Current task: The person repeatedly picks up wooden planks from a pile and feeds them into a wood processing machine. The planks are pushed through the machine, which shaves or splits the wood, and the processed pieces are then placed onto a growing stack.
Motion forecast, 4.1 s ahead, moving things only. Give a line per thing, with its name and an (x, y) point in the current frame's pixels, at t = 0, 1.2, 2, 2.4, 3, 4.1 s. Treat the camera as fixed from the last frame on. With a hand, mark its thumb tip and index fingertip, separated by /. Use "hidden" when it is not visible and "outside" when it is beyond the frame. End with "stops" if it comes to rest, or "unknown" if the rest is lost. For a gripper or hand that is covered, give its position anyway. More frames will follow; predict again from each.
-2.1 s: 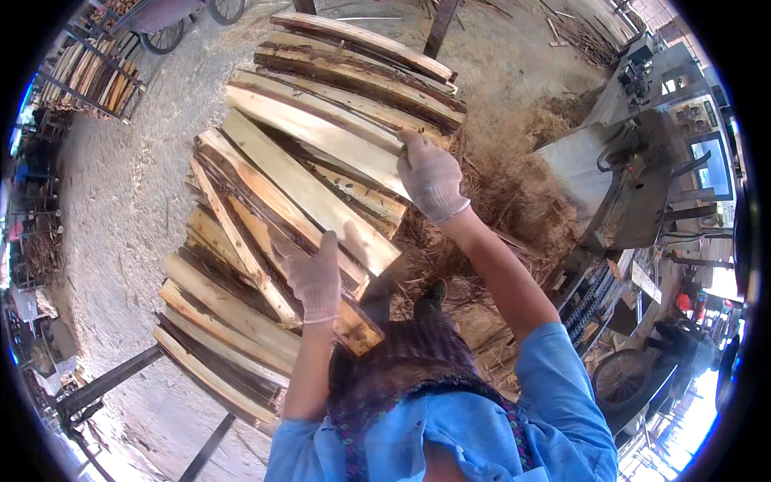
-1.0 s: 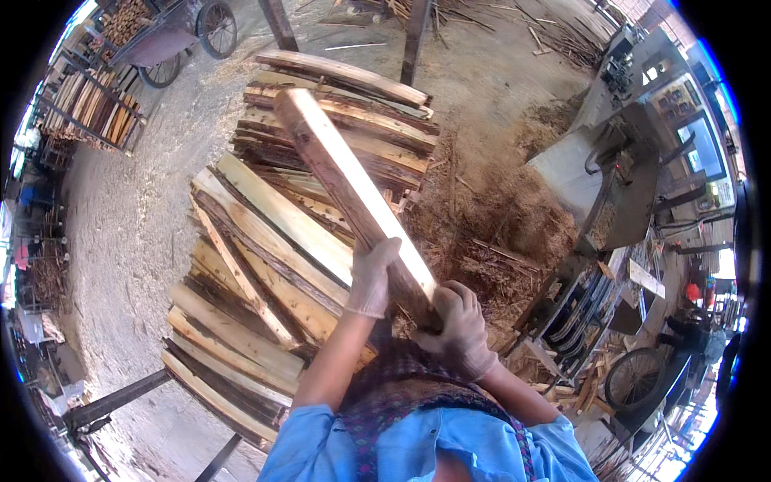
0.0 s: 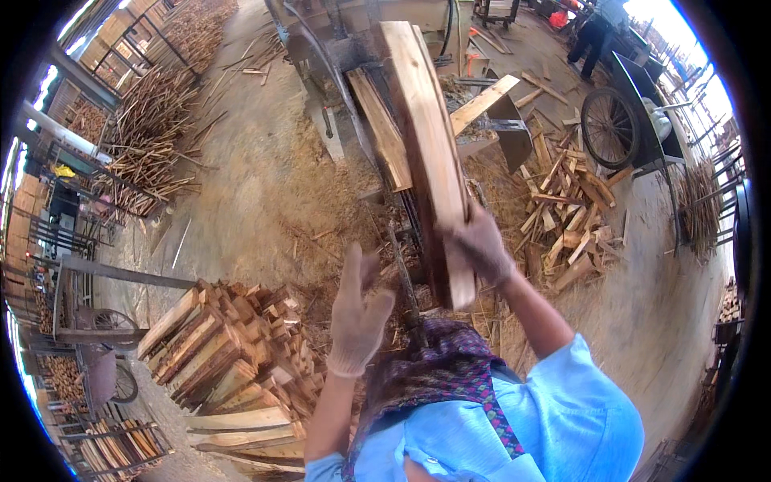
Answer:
pale plank with bark edge: (425, 163) (383, 131) hidden hidden hidden (348, 153)
reddish bark-edged plank: (207, 359) (207, 359) (207, 359) (208, 370) (209, 397) (303, 249)
left hand: (386, 288)/(350, 249) (344, 385)/(350, 374) (294, 423)/(296, 415) (306, 439)/(306, 428) (219, 400)/(235, 394) (370, 343)/(334, 317)
right hand: (437, 226)/(450, 208) (376, 117)/(389, 110) (319, 314)/(315, 291) (229, 327)/(238, 326) (247, 359)/(252, 363) (332, 303)/(338, 270)

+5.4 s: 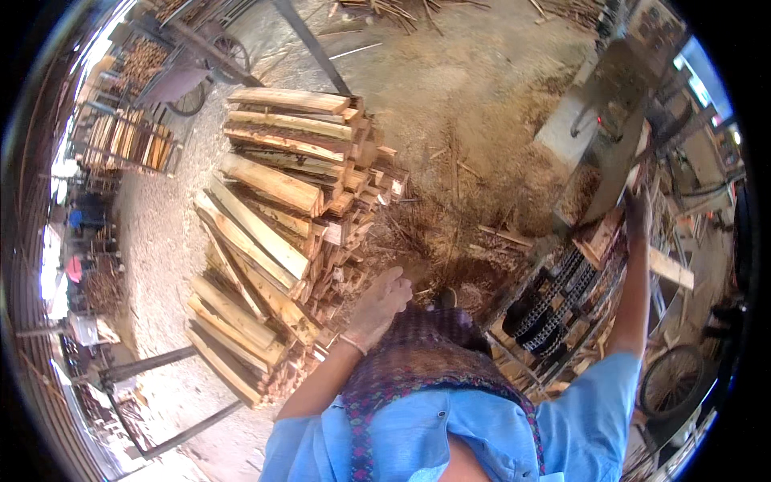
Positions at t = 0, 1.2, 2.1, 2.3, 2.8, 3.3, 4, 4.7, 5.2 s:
reddish bark-edged plank: (617, 211) hidden hidden hidden hidden (596, 236) (596, 236) hidden hidden
thick bark slab with pale stripe: (272, 184) (239, 176) (240, 237) (236, 241) (249, 233) (284, 171) (683, 282) hidden hidden
wide pale plank: (257, 228) (259, 222) (247, 239) (245, 243) (264, 250) (267, 238) (270, 220) (270, 220) (256, 225)
left hand: (401, 287)/(400, 272) (287, 257)/(289, 248) (266, 256)/(288, 250) (276, 271)/(297, 263) (275, 269)/(299, 272) (336, 272)/(340, 245) (346, 276)/(341, 255) (285, 278)/(260, 268) (294, 249)/(267, 247)
right hand: (626, 187)/(636, 181) (297, 201)/(308, 173) (297, 302)/(296, 272) (295, 303)/(307, 261) (308, 292)/(327, 257) (351, 304)/(364, 275) (651, 313)/(658, 300) (336, 237)/(351, 202) (302, 261)/(312, 236)

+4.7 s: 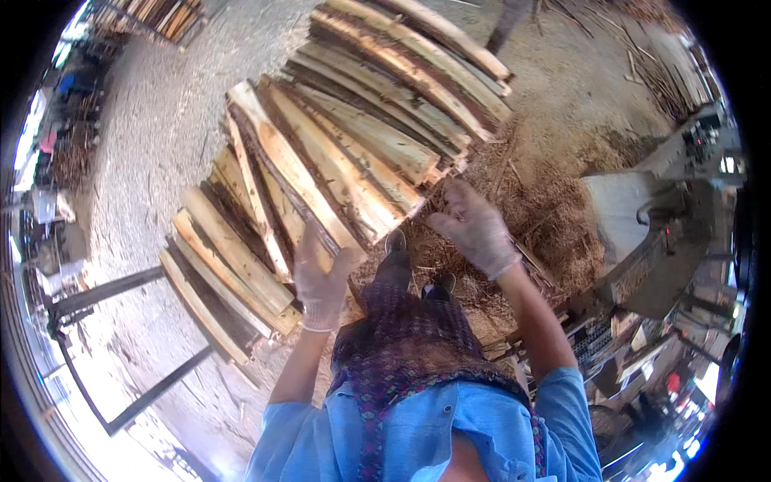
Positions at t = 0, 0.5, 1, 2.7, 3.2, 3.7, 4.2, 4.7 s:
wide pale plank: (331, 159) (313, 155) (291, 170) (656, 313) (645, 291) (655, 300) (654, 317) (632, 320)
left hand: (350, 249)/(314, 222) (375, 214)/(328, 194) (342, 216)/(324, 202) (449, 307)/(451, 267) (455, 302)/(449, 270) (503, 299)/(504, 268) (462, 278)/(457, 247) (356, 221)/(343, 200)
right hand: (434, 221)/(460, 184) (375, 231)/(398, 204) (355, 273)/(362, 235) (661, 302)/(650, 297) (638, 290)/(641, 291) (640, 289)/(642, 295) (642, 327)/(638, 317) (466, 169)/(502, 135)

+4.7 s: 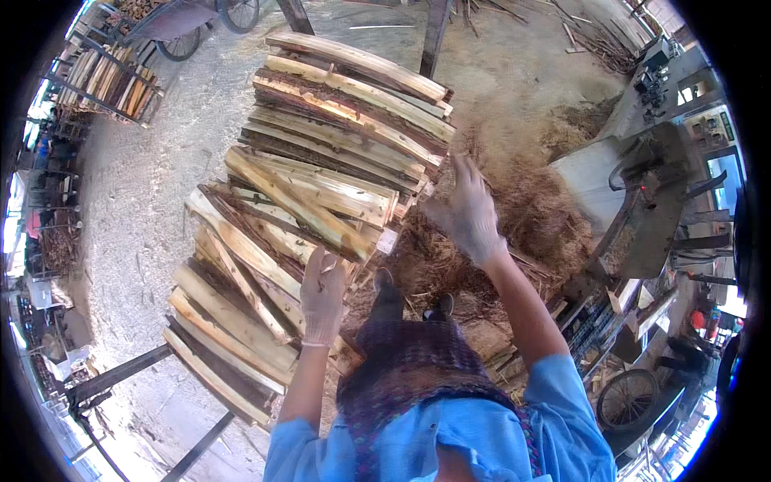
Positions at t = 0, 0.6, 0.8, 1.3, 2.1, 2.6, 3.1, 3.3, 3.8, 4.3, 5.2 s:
yellowish slab with rough bark: (349, 117) (346, 118) (341, 128) (314, 171) (394, 212) (655, 271) (667, 278) (653, 260) (678, 285) (669, 310) hidden
tan plank with bark underside: hidden (327, 140) (321, 158) (308, 175) (368, 209) (650, 268) (655, 276) (643, 252) stops
left hand: (340, 268)/(324, 250) (361, 193)/(344, 186) (359, 181)/(328, 180) (339, 209)/(317, 202) (395, 248)/(417, 234) (593, 361)/(601, 303) (483, 336)/(478, 303) (448, 339)/(442, 313) (460, 325)/(454, 307) (459, 331)/(454, 315) (388, 325)/(382, 306)
right hand: (433, 197)/(461, 156) (409, 171)/(415, 172) (397, 182)/(404, 182) (376, 267)/(387, 231) (426, 344)/(431, 293) (559, 366)/(586, 339) (631, 288)/(631, 296) (627, 262)/(633, 272) (643, 296)/(638, 299) (642, 317)/(646, 321) (446, 148)/(473, 104)

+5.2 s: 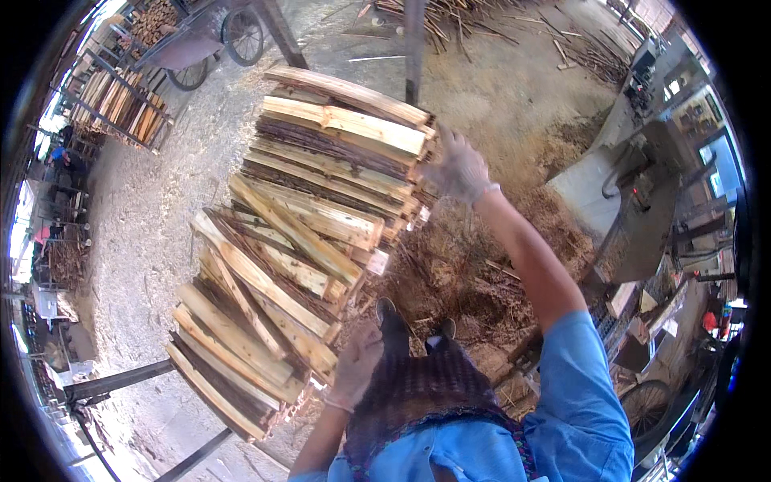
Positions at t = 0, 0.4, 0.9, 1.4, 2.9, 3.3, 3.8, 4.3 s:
pinkish plank with red bark: (349, 93) (328, 88) (346, 92) (353, 89) (641, 301) (657, 306) (636, 255) (636, 260)
left hand: (377, 343)/(372, 325) (355, 351)/(345, 327) (352, 342)/(349, 318) (345, 331)/(342, 304) (574, 388)/(593, 328) (484, 356)/(486, 325) (435, 354)/(429, 332) (489, 353)/(487, 323)
right hand: (421, 170)/(445, 126) (380, 124)/(396, 100) (382, 118)/(394, 95) (388, 107)/(400, 92) (561, 379)/(576, 364) (639, 314)/(634, 318) (625, 253)/(623, 269) (628, 260)/(629, 269)

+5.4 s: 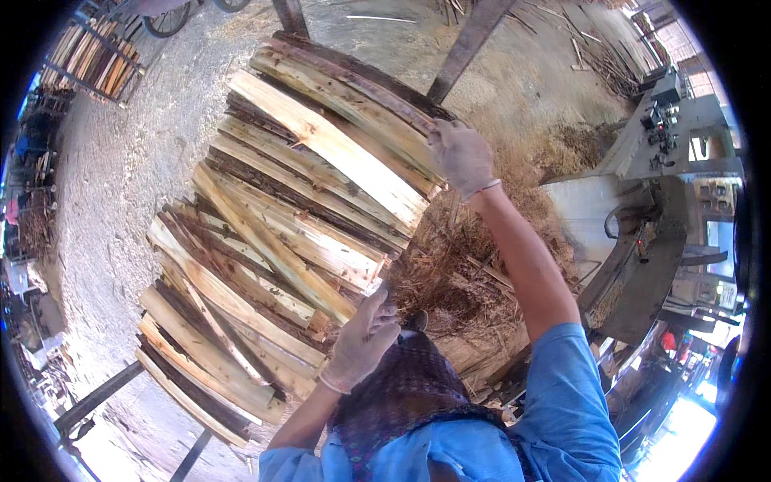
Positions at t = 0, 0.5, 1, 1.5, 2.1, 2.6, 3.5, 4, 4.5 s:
narrow pale plank: (359, 87) (284, 172) (285, 227) stops
pair of yellowish split planks: (343, 106) (343, 106) (342, 96) (347, 104) (415, 235) (525, 300) (637, 364) (622, 295) (600, 326)
left hand: (395, 328)/(383, 293) (333, 242)/(322, 230) (316, 250)/(262, 239) (358, 249)/(331, 221) (441, 286)/(440, 274) (493, 341)/(477, 320) (588, 437)/(604, 388) (434, 377)/(429, 352) (340, 349)/(310, 328)
right hand: (431, 137)/(443, 131) (382, 230)/(381, 214) (392, 158)/(427, 122) (402, 161)/(426, 136) (433, 351)/(431, 310) (504, 403)/(532, 363) (577, 422)/(586, 395) (616, 303)/(611, 311) (626, 321)/(627, 320)

